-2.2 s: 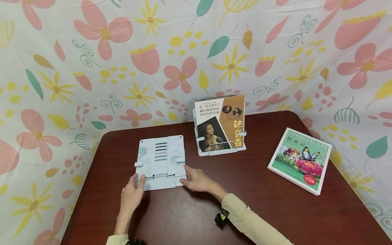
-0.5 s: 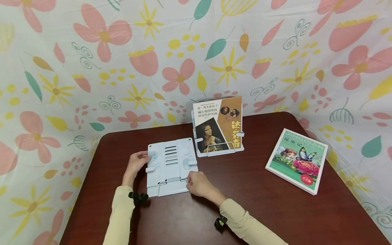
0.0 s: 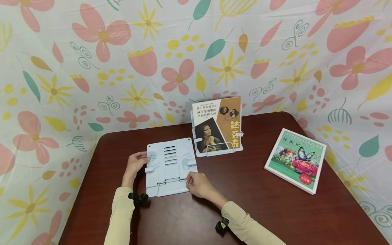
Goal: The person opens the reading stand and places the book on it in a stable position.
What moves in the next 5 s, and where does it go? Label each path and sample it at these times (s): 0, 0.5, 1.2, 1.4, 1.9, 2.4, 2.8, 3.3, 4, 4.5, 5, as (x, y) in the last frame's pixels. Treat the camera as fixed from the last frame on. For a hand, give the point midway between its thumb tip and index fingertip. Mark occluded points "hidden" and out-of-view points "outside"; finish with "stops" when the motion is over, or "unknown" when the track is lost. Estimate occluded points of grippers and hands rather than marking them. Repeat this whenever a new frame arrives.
pale blue folding reading stand: (171, 167) (171, 167) (171, 166) (171, 166) (172, 166) (169, 162) (168, 163) (166, 169) (166, 173) (161, 175) (160, 179)
left hand: (155, 155) (155, 155) (155, 155) (155, 155) (153, 154) (148, 149) (142, 150) (138, 163) (141, 172) (137, 166) (140, 162)
right hand: (195, 185) (196, 187) (195, 187) (195, 187) (200, 162) (199, 156) (199, 147) (200, 149) (201, 161) (194, 171) (190, 184)

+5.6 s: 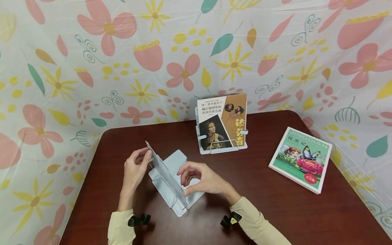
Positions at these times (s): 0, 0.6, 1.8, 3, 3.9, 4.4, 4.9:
pale blue folding reading stand: (167, 178) (168, 179) (169, 177) (168, 177) (179, 174) (177, 171) (172, 169)
left hand: (156, 150) (168, 143) (169, 142) (166, 142) (188, 139) (178, 137) (168, 141)
right hand: (188, 185) (179, 178) (198, 183) (200, 179) (201, 179) (194, 196) (193, 193)

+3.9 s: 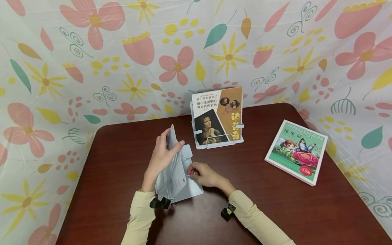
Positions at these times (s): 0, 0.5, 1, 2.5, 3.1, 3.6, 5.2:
pale blue folding reading stand: (175, 171) (172, 168) (167, 164) (154, 148) (150, 157) stops
green book with butterfly cover: (296, 152) (296, 152) (296, 152) (296, 152) (296, 152) (296, 151) (285, 143)
left hand: (182, 135) (173, 133) (163, 137) (137, 152) (161, 149) (258, 165) (259, 147)
right hand: (197, 175) (190, 193) (188, 189) (191, 142) (233, 143) (319, 163) unknown

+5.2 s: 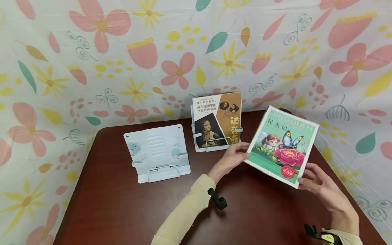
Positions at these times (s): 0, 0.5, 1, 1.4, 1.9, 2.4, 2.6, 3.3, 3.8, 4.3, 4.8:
green book with butterfly cover: (282, 146) (247, 120) (180, 109) (154, 109) (141, 115) (146, 126) (150, 131) (153, 137) stops
left hand: (257, 150) (215, 136) (163, 131) (143, 133) (136, 137) (139, 146) (141, 151) (143, 157) stops

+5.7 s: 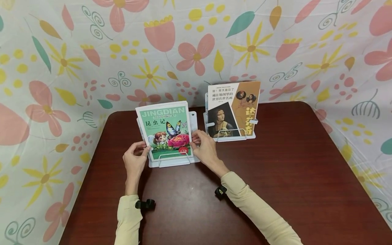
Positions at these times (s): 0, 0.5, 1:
left hand: (154, 144) (153, 145) (155, 157)
right hand: (198, 140) (200, 140) (206, 153)

